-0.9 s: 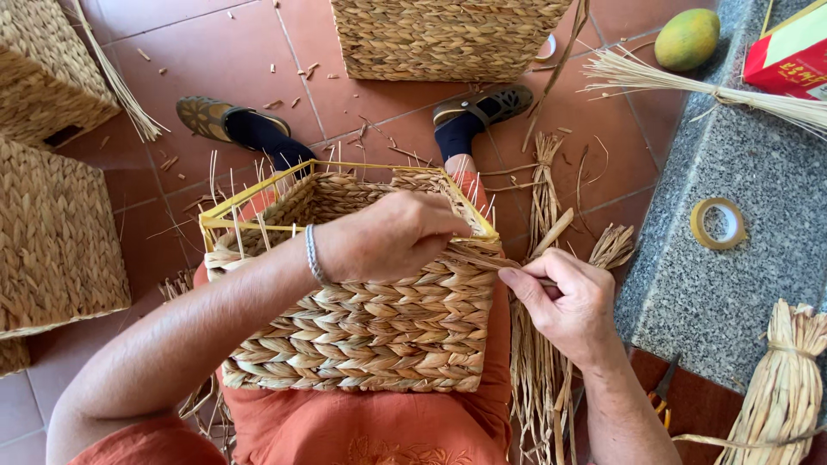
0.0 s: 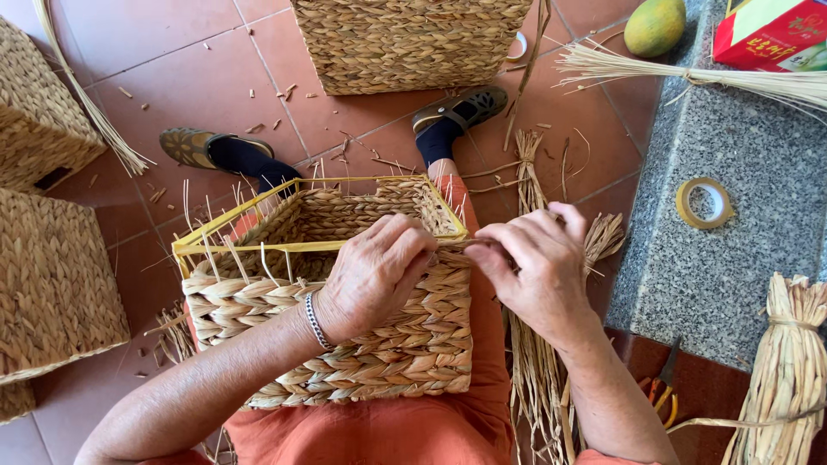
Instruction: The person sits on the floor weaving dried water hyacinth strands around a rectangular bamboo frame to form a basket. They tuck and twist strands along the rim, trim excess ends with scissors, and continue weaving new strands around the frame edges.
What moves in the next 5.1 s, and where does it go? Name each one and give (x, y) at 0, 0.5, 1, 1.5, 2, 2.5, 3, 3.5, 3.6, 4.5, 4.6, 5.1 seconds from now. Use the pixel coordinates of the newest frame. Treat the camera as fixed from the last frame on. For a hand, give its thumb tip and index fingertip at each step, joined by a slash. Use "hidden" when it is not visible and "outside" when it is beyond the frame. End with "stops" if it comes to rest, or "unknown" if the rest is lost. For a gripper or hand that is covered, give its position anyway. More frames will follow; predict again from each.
dried water hyacinth weaving strand: (463, 249) (460, 266) (466, 265) (556, 326) (452, 255) (451, 251) (443, 256) (453, 268) (453, 261) (442, 285) stops
left hand: (431, 260)/(433, 243) (428, 250)/(415, 241) (433, 246)/(432, 240) (437, 252)/(437, 251) (436, 255)/(443, 255) (441, 260)/(464, 258) (444, 270)/(453, 270) (435, 249)/(444, 260) (437, 243)/(443, 255) (435, 277)/(437, 281) stops
right hand: (467, 249)/(489, 240) (468, 264)/(483, 269) (491, 319)/(494, 287) (606, 313)/(617, 309) (447, 271)/(449, 259) (463, 281)/(461, 273) (458, 282)/(454, 274) (490, 266)/(480, 252) (472, 273)/(467, 260) (456, 280)/(458, 269) stops

